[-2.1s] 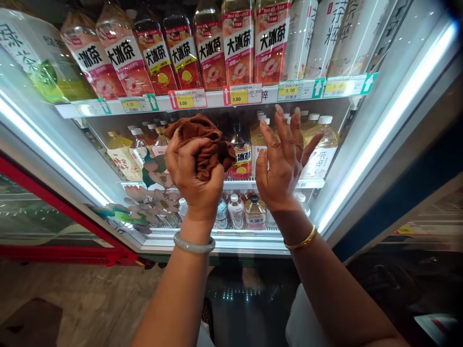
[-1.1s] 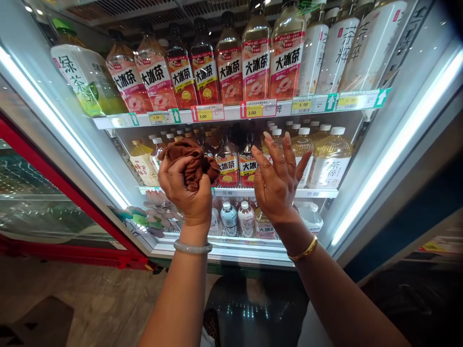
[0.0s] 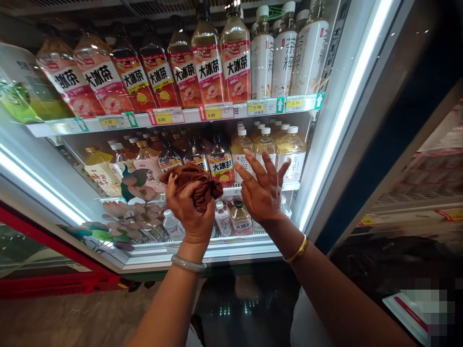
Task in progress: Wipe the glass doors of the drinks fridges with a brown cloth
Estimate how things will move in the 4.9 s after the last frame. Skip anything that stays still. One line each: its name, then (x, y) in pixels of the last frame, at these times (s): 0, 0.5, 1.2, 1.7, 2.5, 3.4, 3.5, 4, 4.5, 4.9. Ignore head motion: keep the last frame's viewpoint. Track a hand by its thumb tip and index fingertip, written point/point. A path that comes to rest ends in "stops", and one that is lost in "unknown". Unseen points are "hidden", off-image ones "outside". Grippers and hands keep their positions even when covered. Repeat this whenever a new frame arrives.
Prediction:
brown cloth: (194, 184) (238, 182) (280, 189) (268, 175) (263, 174) (222, 160) (244, 165) (239, 165) (248, 173) (200, 160)
left hand: (209, 193)/(199, 182) (250, 193)/(250, 182) (285, 202)/(291, 197) (275, 193)/(284, 185) (276, 184)/(283, 173) (235, 170)/(226, 153) (251, 177)/(254, 160) (248, 178)/(251, 162) (257, 183)/(260, 169) (212, 168)/(193, 146)
right hand: (245, 183)/(235, 163) (280, 179)/(279, 157) (295, 177)/(295, 156) (297, 177)/(297, 155) (296, 171)/(298, 148) (281, 170)/(291, 146) stops

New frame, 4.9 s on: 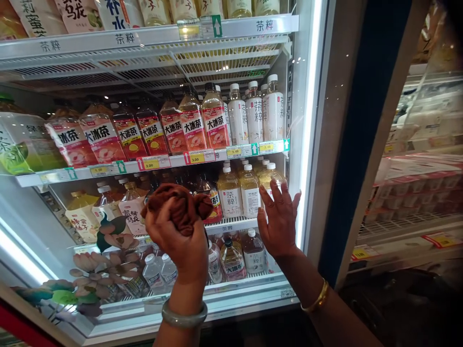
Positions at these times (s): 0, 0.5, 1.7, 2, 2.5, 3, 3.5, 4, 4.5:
brown cloth: (179, 207) (211, 205) (254, 179) (250, 181) (224, 201) (189, 191) (170, 188) (143, 193) (127, 191)
left hand: (193, 213)/(171, 197) (221, 218)/(219, 199) (258, 192)/(274, 174) (251, 192)/(267, 175) (226, 216)/(237, 198) (198, 209)/(195, 183) (133, 227)/(132, 174) (115, 214)/(89, 181) (114, 209)/(76, 186)
right hand: (261, 209)/(261, 187) (262, 199)/(259, 178) (289, 183)/(297, 156) (276, 186)/(275, 162) (248, 198)/(241, 174) (212, 215)/(207, 186) (162, 210)/(146, 187) (136, 201)/(118, 186) (120, 196)/(102, 182)

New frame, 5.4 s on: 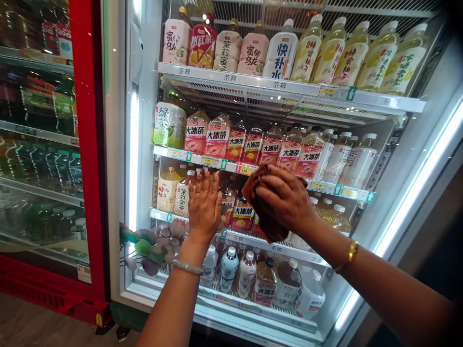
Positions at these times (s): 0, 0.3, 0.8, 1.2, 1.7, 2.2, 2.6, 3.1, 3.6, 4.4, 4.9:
brown cloth: (271, 200) (250, 218) (261, 210) (292, 200) (314, 205) (346, 206) (382, 228) (386, 251) (356, 266) (340, 267) (332, 265)
left hand: (219, 195)/(216, 175) (218, 195)/(214, 174) (236, 201)/(236, 180) (259, 208)/(262, 186) (278, 217)/(279, 192) (297, 223)/(298, 198) (318, 236)/(328, 212) (322, 250)/(333, 229) (313, 269)/(318, 244) (316, 275)/(309, 246) (320, 275)/(307, 243)
right hand: (259, 198)/(254, 192) (235, 222)/(226, 216) (253, 211)/(246, 206) (279, 199)/(274, 192) (302, 207)/(297, 199) (332, 207)/(328, 197) (365, 231)/(365, 219) (372, 252)/(376, 243) (355, 275)/(348, 259) (339, 276)/(327, 262) (333, 276)/(319, 261)

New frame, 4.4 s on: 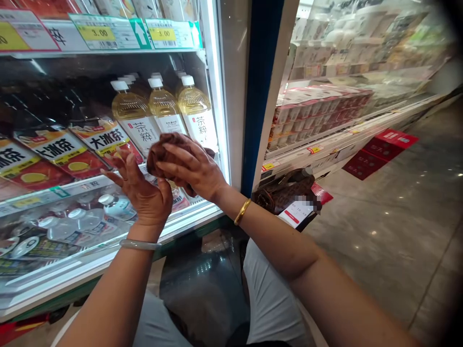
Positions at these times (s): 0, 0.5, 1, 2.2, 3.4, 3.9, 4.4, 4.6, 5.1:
brown cloth: (177, 160) (172, 162) (186, 171) (157, 152) (114, 197) (67, 209) (27, 218) outside outside
left hand: (163, 180)/(131, 157) (171, 177)/(140, 153) (173, 181)/(140, 155) (147, 194)/(105, 171) (92, 202)/(32, 181) (33, 212)/outside outside outside outside
right hand: (176, 169)/(160, 163) (174, 172)/(153, 166) (182, 181)/(168, 177) (157, 164)/(143, 151) (106, 208)/(85, 204) (65, 219)/(39, 215) (28, 226)/outside outside outside

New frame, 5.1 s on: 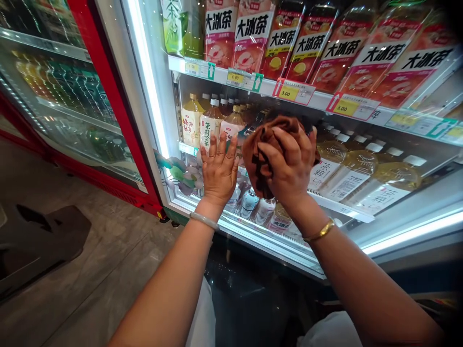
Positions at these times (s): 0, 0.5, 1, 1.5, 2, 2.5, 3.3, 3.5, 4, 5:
brown cloth: (275, 154) (248, 139) (227, 140) (202, 117) (190, 131) (197, 145) (233, 184) (241, 171) (277, 181) (362, 187)
left hand: (237, 161)/(236, 137) (220, 161)/(208, 132) (210, 156)/(196, 128) (193, 154)/(163, 129) (179, 155)/(149, 133) (186, 162)/(165, 141) (201, 176)/(191, 154) (218, 177)/(211, 152) (256, 186)/(261, 162) (306, 186)/(333, 166)
right hand: (262, 161)/(258, 148) (236, 141)/(226, 131) (211, 142)/(198, 133) (186, 112)/(171, 100) (167, 128)/(157, 117) (178, 153)/(166, 141) (229, 190)/(218, 186) (235, 173)/(223, 164) (267, 188)/(258, 175) (352, 194)/(347, 177)

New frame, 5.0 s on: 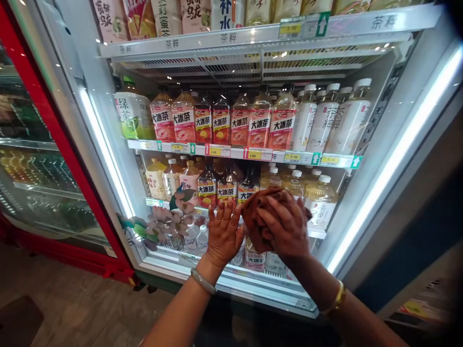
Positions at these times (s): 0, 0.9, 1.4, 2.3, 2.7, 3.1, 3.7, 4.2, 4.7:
brown cloth: (271, 218) (312, 227) (326, 239) (355, 215) (368, 193) (407, 109) (422, 40) (423, 9) (350, 25)
left hand: (239, 224)/(239, 208) (272, 228)/(277, 211) (285, 233)/(291, 215) (330, 207)/(353, 181) (350, 164)/(395, 121) (367, 112)/(411, 31) (419, 8)/outside outside (322, 21)/outside
right hand: (269, 225)/(257, 213) (308, 230)/(306, 223) (321, 238)/(320, 231) (363, 209)/(357, 191) (364, 186)/(356, 167) (407, 106)/(419, 57) (428, 19)/outside (373, 39)/outside (345, 41)/outside

